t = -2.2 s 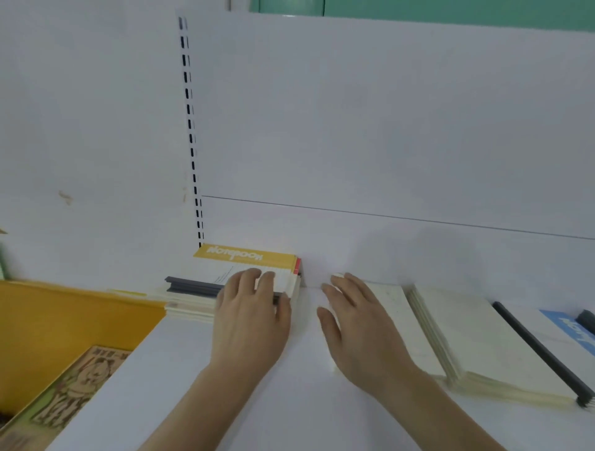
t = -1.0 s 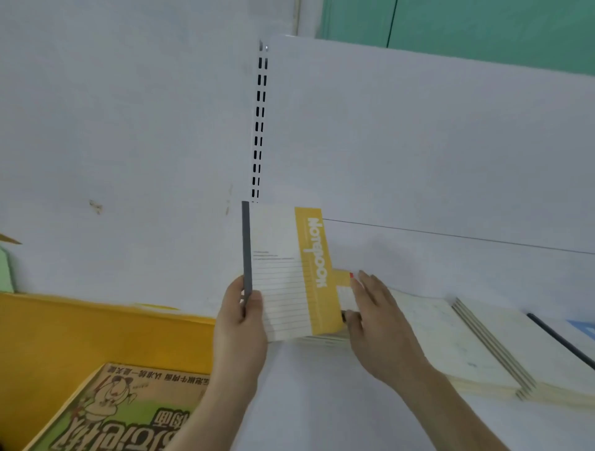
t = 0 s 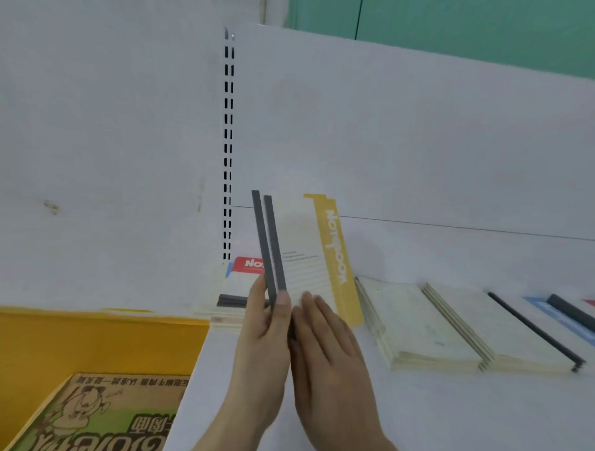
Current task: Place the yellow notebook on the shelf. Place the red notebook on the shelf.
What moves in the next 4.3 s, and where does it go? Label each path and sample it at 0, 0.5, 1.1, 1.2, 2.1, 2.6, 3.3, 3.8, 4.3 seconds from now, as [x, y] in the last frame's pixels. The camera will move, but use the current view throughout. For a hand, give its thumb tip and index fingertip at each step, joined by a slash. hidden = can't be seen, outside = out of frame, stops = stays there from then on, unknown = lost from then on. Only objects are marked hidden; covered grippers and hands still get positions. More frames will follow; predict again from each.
yellow-striped notebook: [270, 251] [403, 287] hidden hidden hidden hidden hidden hidden hidden
yellow-striped notebook: [311, 265] [461, 317] outside outside outside outside outside stops
left hand: [285, 292]/[284, 263] [402, 328]/[413, 295] outside outside outside outside outside outside outside
right hand: [296, 340]/[296, 304] [465, 382]/[493, 324] outside outside outside outside outside outside outside

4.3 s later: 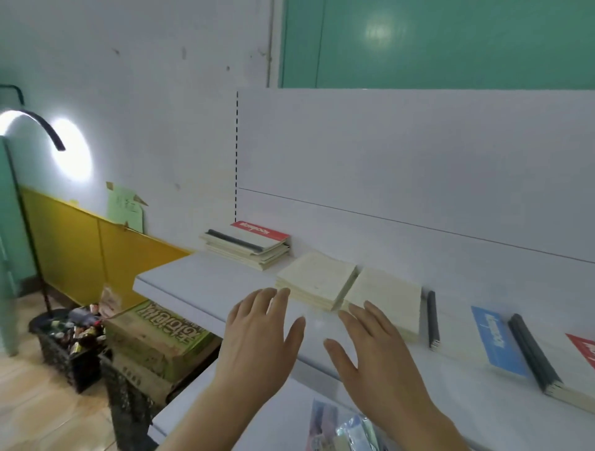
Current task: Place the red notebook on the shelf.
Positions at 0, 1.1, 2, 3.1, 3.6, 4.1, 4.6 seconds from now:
red-striped notebook: [247, 237] [251, 238] [238, 231] [246, 216] hidden hidden hidden
red-striped notebook: hidden hidden [248, 231] [226, 210] [270, 233] [427, 304] outside
left hand: [303, 310]/[288, 278] [226, 236]/[230, 234] [195, 214]/[203, 212] [214, 217]/[218, 205] [254, 233]/[255, 212] [393, 296]/[396, 264] outside/[580, 344]
right hand: [332, 337]/[336, 303] [246, 245]/[252, 250] [239, 237]/[261, 226] [203, 234]/[219, 227] [249, 259]/[284, 239] [401, 361]/[478, 327] outside

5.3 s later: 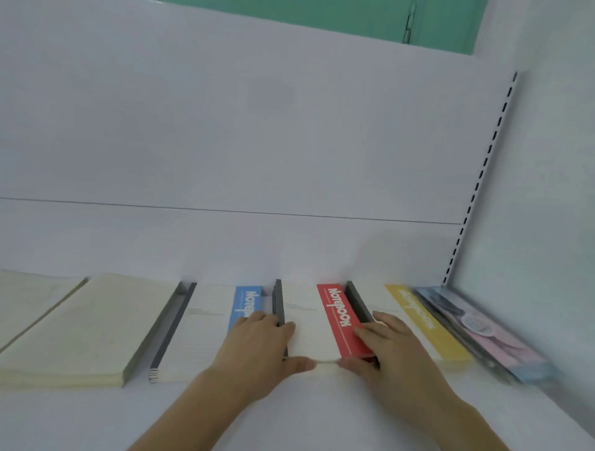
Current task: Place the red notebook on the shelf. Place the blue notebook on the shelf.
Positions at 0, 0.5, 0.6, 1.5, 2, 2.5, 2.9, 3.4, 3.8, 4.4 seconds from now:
red-striped notebook: [320, 321] [313, 324] [314, 324] [340, 316] stops
left hand: [314, 358]/[284, 340] [309, 363]/[288, 333] [312, 363]/[289, 331] outside outside outside outside outside outside outside
right hand: [337, 361]/[344, 325] [345, 363]/[346, 335] [347, 363]/[347, 333] outside/[17, 384] outside outside outside outside outside outside

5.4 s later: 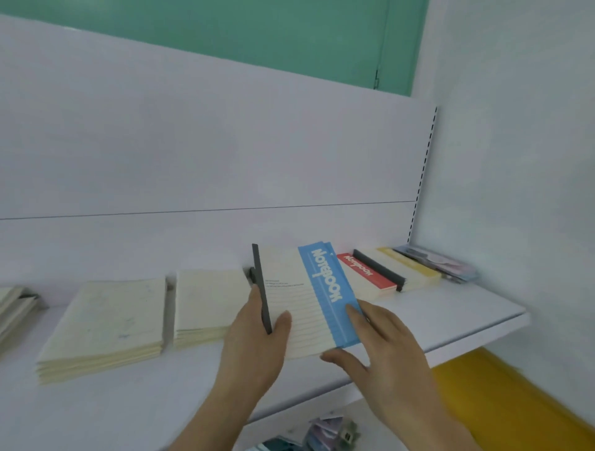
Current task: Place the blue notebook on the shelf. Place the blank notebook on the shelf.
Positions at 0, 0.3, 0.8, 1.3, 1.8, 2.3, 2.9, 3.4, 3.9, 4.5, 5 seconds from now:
blue-striped notebook: [307, 299] [315, 276] [298, 282] [299, 282] [298, 286] [293, 285] stops
left hand: [287, 309]/[282, 285] [325, 316]/[284, 258] [309, 309]/[276, 291] [297, 309]/[272, 300] [299, 313]/[273, 297] [292, 284]/[272, 285] outside outside outside outside outside
right hand: [328, 346]/[350, 313] [332, 315]/[347, 298] [314, 304]/[326, 292] [319, 302]/[322, 293] [323, 303]/[316, 287] [312, 303]/[305, 290] [27, 425]/[51, 366] outside outside outside outside

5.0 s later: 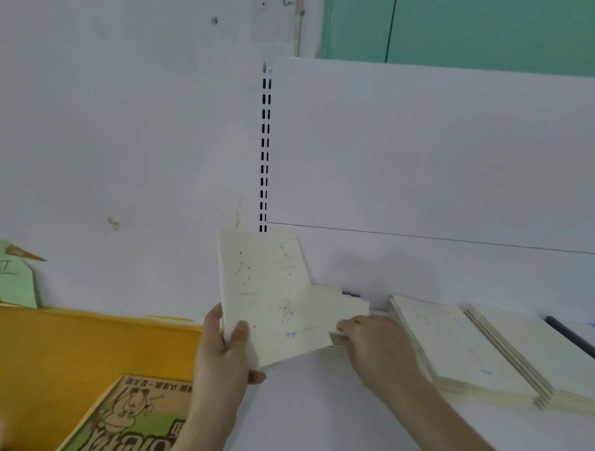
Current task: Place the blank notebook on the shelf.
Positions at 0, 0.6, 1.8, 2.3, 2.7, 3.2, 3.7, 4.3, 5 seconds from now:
cream constellation notebook: [271, 296] [306, 291] hidden hidden hidden hidden hidden hidden hidden
cream constellation notebook: [337, 309] [382, 273] [452, 341] [448, 340] [451, 339] [462, 340] stops
blank cream notebook: hidden [250, 303] [250, 303] [250, 303] [250, 303] [250, 303] [302, 307] [293, 280] [270, 280]
blank cream notebook: hidden hidden hidden hidden hidden hidden hidden [260, 306] [333, 316]
left hand: [242, 318]/[235, 298] [291, 314]/[288, 293] [441, 336]/[413, 339] [434, 333]/[411, 329] [435, 327]/[408, 332] [347, 324]/[320, 312] [302, 327]/[297, 306] [315, 292]/[315, 294] [233, 289]/[236, 268]
right hand: [352, 349]/[344, 340] [425, 309]/[415, 301] [499, 347]/[495, 318] [495, 382]/[490, 346] [508, 378]/[489, 334] [400, 344]/[387, 309] [339, 338]/[338, 334] [321, 327]/[314, 310] [356, 312]/[353, 309]

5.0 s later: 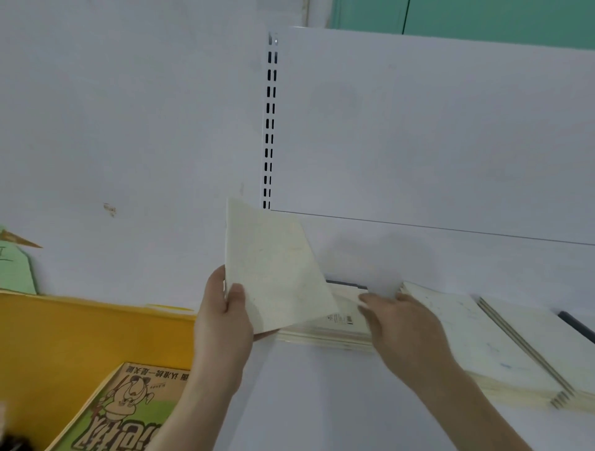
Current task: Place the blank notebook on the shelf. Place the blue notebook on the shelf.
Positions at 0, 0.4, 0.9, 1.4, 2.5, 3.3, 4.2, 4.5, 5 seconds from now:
blank cream notebook: [341, 310] [313, 255] [362, 268] [586, 320] [572, 352] [562, 346] stops
blue-striped notebook: hidden hidden [280, 300] [280, 300] [280, 300] [316, 301] [329, 257] [292, 264] [277, 264]
white notebook with dark spine: hidden hidden hidden hidden hidden hidden [270, 296] [270, 296] [337, 310]
left hand: [235, 281]/[238, 258] [277, 283]/[280, 260] [348, 291]/[353, 270] [531, 315]/[521, 311] [550, 322]/[536, 336] [336, 307]/[315, 291] [314, 278]/[312, 281] [266, 279]/[271, 274] [253, 283]/[258, 276]
right hand: [365, 306]/[362, 302] [326, 307]/[327, 277] [379, 347]/[371, 297] outside outside [381, 331]/[374, 295] [394, 278]/[384, 291] [345, 310]/[348, 288] [341, 325]/[345, 327]

